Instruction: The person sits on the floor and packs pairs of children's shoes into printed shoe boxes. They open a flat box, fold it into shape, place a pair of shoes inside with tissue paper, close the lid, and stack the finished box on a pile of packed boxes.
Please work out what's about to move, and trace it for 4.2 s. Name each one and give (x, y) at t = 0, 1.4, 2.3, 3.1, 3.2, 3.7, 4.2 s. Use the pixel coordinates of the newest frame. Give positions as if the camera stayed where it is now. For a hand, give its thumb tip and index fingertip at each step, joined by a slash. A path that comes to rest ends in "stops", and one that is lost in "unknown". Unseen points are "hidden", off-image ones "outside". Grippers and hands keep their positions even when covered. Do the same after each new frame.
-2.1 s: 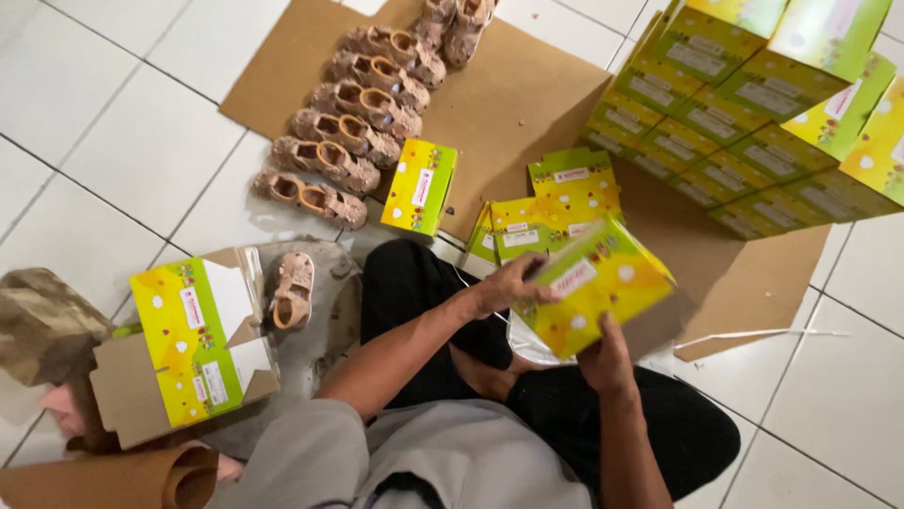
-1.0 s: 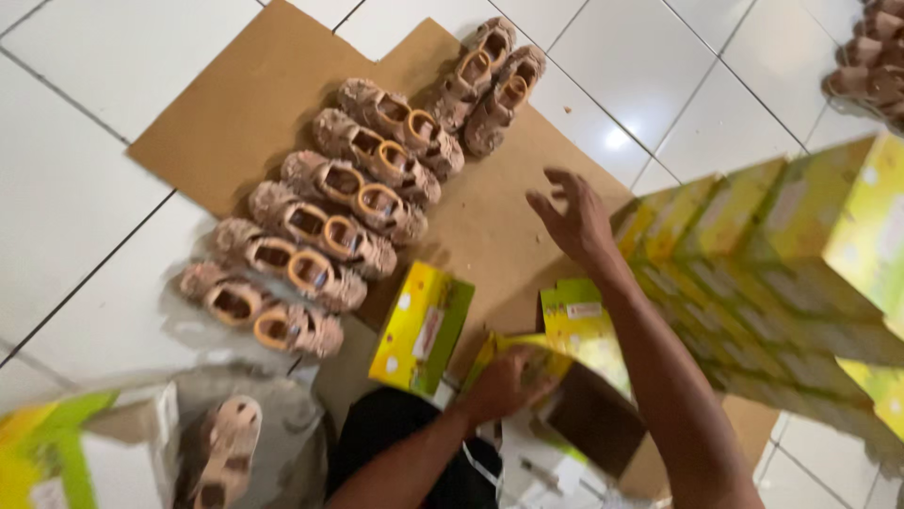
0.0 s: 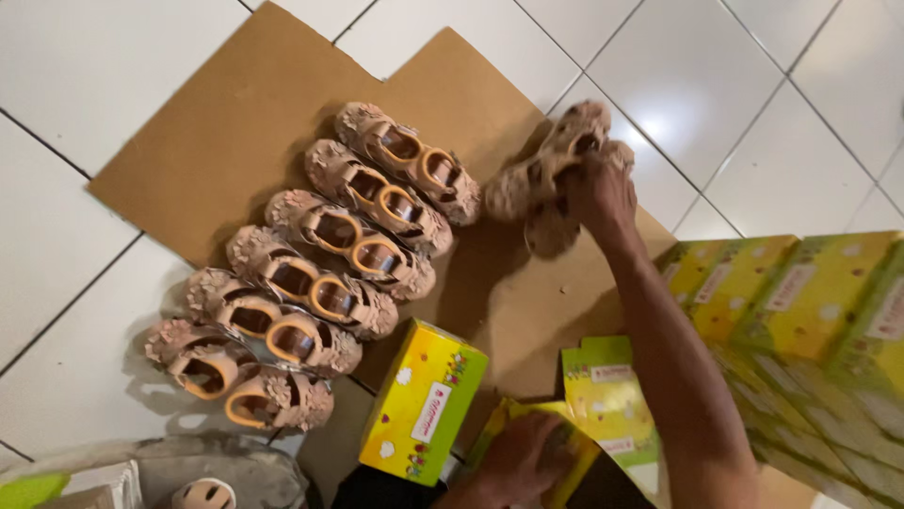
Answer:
yellow-green printed shoe box: (554, 460) (627, 507) stops
pink child's sandal with flowers: (552, 226) (526, 333) (509, 458) outside outside outside outside
pink child's sandal with flowers: (610, 163) (559, 259) outside outside outside outside outside
pink child's sandal with flowers: (523, 187) (500, 315) stops
pink child's sandal with flowers: (576, 131) (542, 256) stops
left hand: (568, 460)/(559, 426) (504, 344)/(505, 315) (484, 453)/(552, 449) outside outside outside outside
right hand: (568, 171)/(572, 167) (543, 317)/(547, 281) outside/(580, 505) outside outside outside outside

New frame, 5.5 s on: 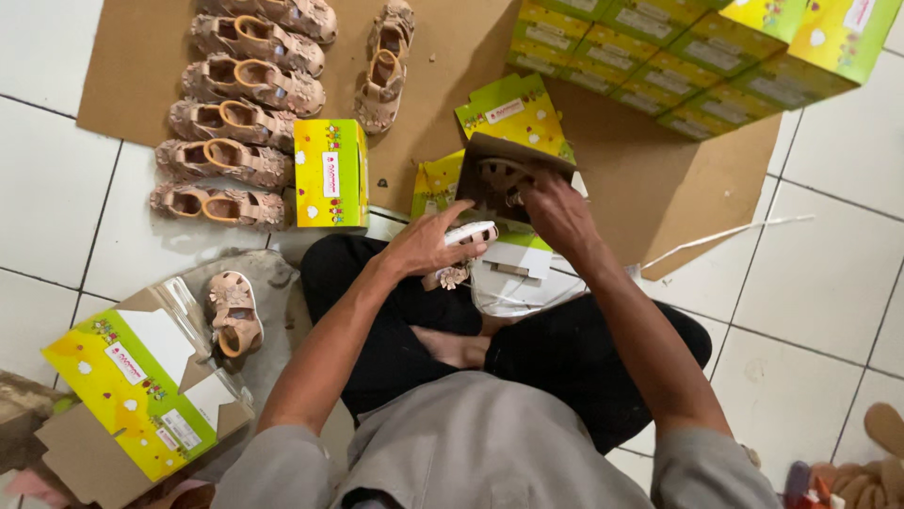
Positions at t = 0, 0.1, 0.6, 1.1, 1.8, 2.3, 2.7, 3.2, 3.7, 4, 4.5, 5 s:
yellow-green printed shoe box: (511, 184) (511, 184) (511, 184) (511, 183) (513, 189) (504, 189) (521, 201) (509, 232) (500, 250) (500, 247) (493, 242) (490, 235)
pink child's sandal with flowers: (459, 252) (464, 265) (510, 300) (535, 222) (497, 196) (502, 197) (515, 190) (505, 222) (499, 243) (499, 240) hidden hidden
pink child's sandal with flowers: (508, 181) (512, 180) (512, 180) (512, 180) hidden hidden (527, 216) (502, 246) (495, 261) (495, 259) hidden hidden
left hand: (484, 254)/(471, 201) (488, 270)/(478, 214) (526, 330)/(530, 269) (473, 204)/(446, 182) (476, 214)/(450, 190) (499, 215)/(447, 198) (485, 189)/(492, 173) (462, 229)/(475, 195) (462, 236)/(485, 213) (466, 214)/(470, 208) (460, 206)/(470, 206) (481, 216)/(480, 201)
right hand: (530, 197)/(523, 186) (531, 213)/(537, 206) (538, 313)/(537, 276) (572, 249)/(572, 235) (509, 223)/(514, 194) (536, 176)/(544, 173) (565, 230)/(559, 244) (561, 219)/(555, 190) (543, 219)/(538, 215) (549, 230)/(553, 216) (523, 224)/(528, 210) (515, 219)/(521, 206)

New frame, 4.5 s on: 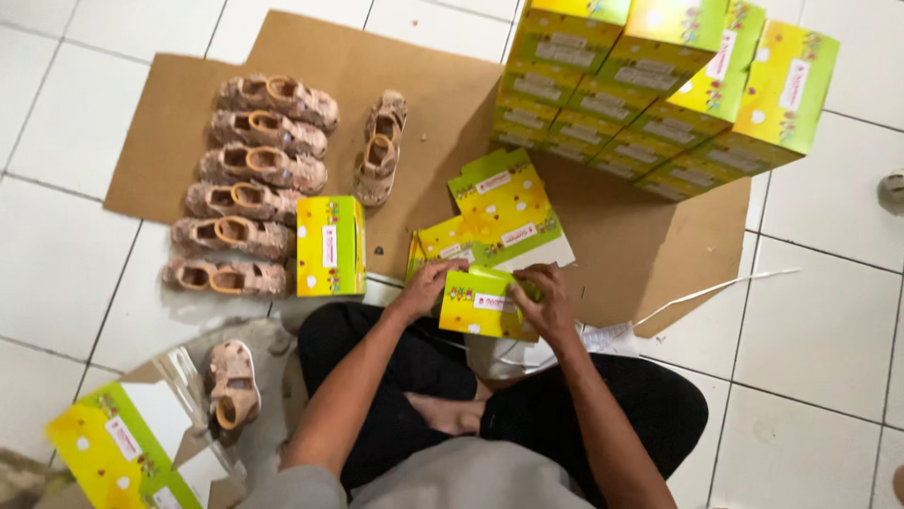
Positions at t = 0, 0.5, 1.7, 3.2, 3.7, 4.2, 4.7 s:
yellow-green printed shoe box: (487, 304) (484, 297) (475, 310) (474, 393) (753, 215) (781, 16) (771, 32)
left hand: (455, 269)/(465, 268) (474, 279)/(474, 264) (462, 307)/(447, 273) (464, 367)/(493, 335) (442, 176)/(454, 169) (527, 3)/outside outside
right hand: (515, 286)/(519, 272) (508, 280)/(514, 268) (503, 283)/(512, 277) (512, 374)/(510, 307) (788, 257)/(752, 241) (782, 61)/(753, 71) (788, 70)/(758, 74)

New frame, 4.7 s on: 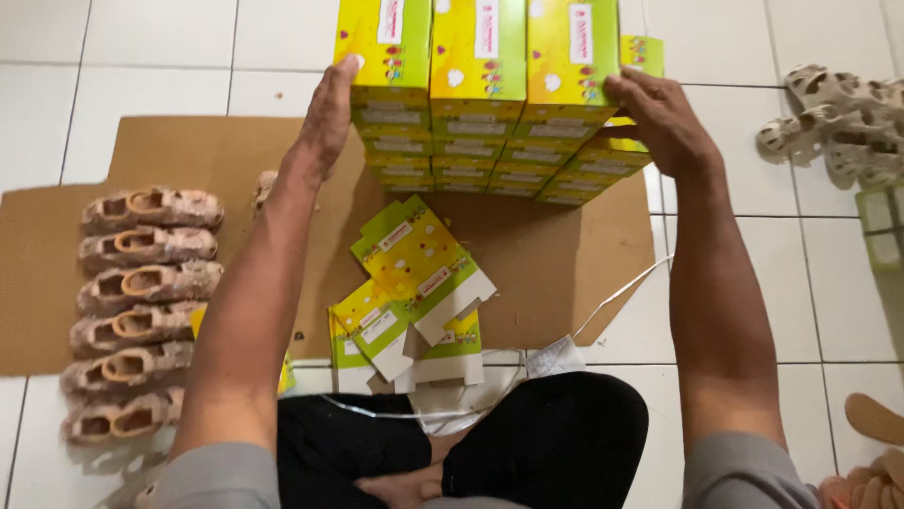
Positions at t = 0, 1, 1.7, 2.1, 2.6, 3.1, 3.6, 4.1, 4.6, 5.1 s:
yellow-green printed shoe box: (571, 64) (551, 133) stops
yellow-green printed shoe box: (407, 286) (414, 281) (409, 348) (388, 373) (421, 349) (411, 338) (426, 334) stops
left hand: (360, 62)/(360, 56) (380, 313)/(352, 285) (336, 313)/(345, 298) (386, 325)/(335, 258) (401, 320)/(388, 308) (367, 317)/(379, 288) (404, 312)/(382, 271) (414, 323)/(376, 274) (421, 328)/(378, 276) (402, 315)/(371, 285)
right hand: (616, 77)/(598, 82) (444, 333)/(447, 329) (470, 344)/(453, 326) (441, 350)/(440, 342) (455, 300)/(447, 295) (449, 320)/(402, 294) (443, 318)/(399, 292) (484, 318)/(484, 283) (441, 331)/(478, 276) (449, 329)/(471, 297)

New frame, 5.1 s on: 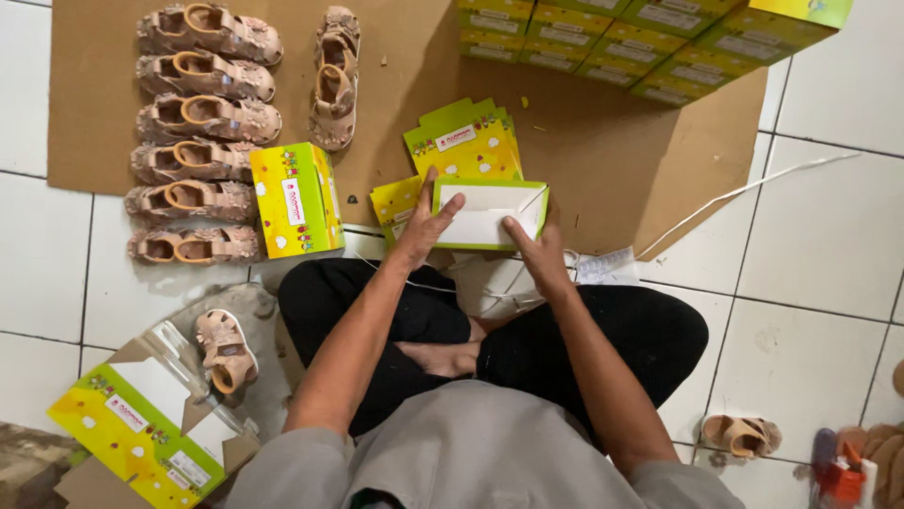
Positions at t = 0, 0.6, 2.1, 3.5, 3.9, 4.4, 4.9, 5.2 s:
yellow-green printed shoe box: (489, 215) (488, 222) (557, 260) (515, 182) (464, 187) stops
pink child's sandal with flowers: (333, 110) (333, 110) (333, 110) (333, 110) (333, 110) (333, 110) (334, 97) (335, 87)
pink child's sandal with flowers: (338, 38) (338, 38) (338, 38) (338, 38) (338, 38) (338, 38) (339, 39) (358, 40)
left hand: (460, 198)/(428, 163) (473, 226)/(442, 177) (522, 293)/(503, 199) (407, 216)/(402, 197) (374, 224)/(367, 208) (435, 213)/(419, 194) (369, 101)/(341, 63) (356, 90)/(348, 69)
right hand: (507, 220)/(534, 193) (505, 223)/(535, 200) (589, 281)/(545, 245) (529, 198)/(530, 180) (509, 217)/(507, 213) (513, 223)/(505, 217) (545, 277)/(549, 256) (562, 267)/(564, 252)

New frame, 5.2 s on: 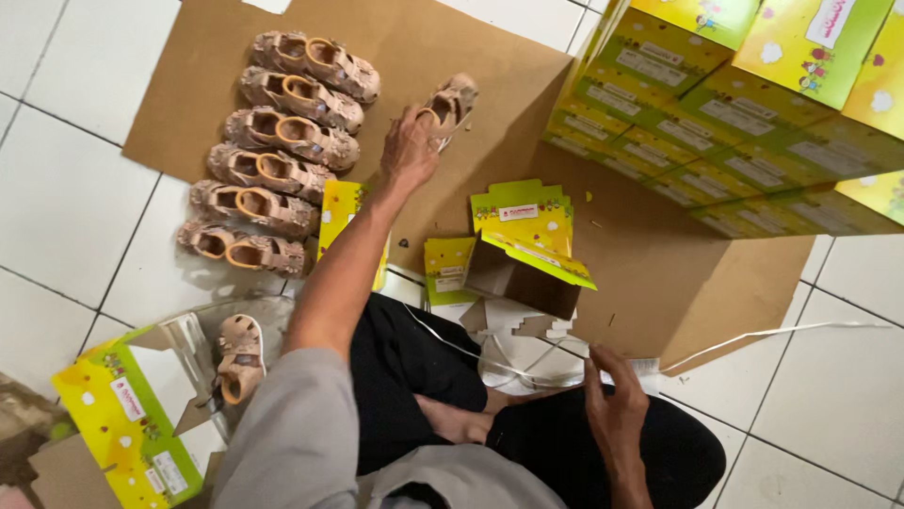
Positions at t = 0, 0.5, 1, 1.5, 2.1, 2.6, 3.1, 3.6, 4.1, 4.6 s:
pink child's sandal with flowers: (421, 139) (408, 379) (387, 403) (424, 405) (433, 376) (436, 373) (435, 384) (431, 372) stops
pink child's sandal with flowers: (452, 103) (476, 338) (432, 363) (477, 381) (492, 367) (497, 369) (493, 354) (487, 348) (471, 359) (473, 359)
left hand: (434, 142)/(432, 122) (392, 378)/(412, 363) (368, 365)/(364, 341) (401, 372)/(429, 364) (400, 334)/(440, 330) (403, 332)/(441, 325) (422, 342)/(458, 333) (421, 330)/(455, 316) (410, 331)/(446, 321) (404, 330)/(443, 320)
right hand: (589, 361)/(595, 347) (476, 336)/(467, 312) (451, 343)/(442, 335) (504, 360)/(481, 351) (525, 351)/(497, 339) (529, 352)/(497, 337) (523, 357)/(520, 339) (529, 359)/(531, 325) (495, 379)/(520, 354) (468, 405)/(485, 381)

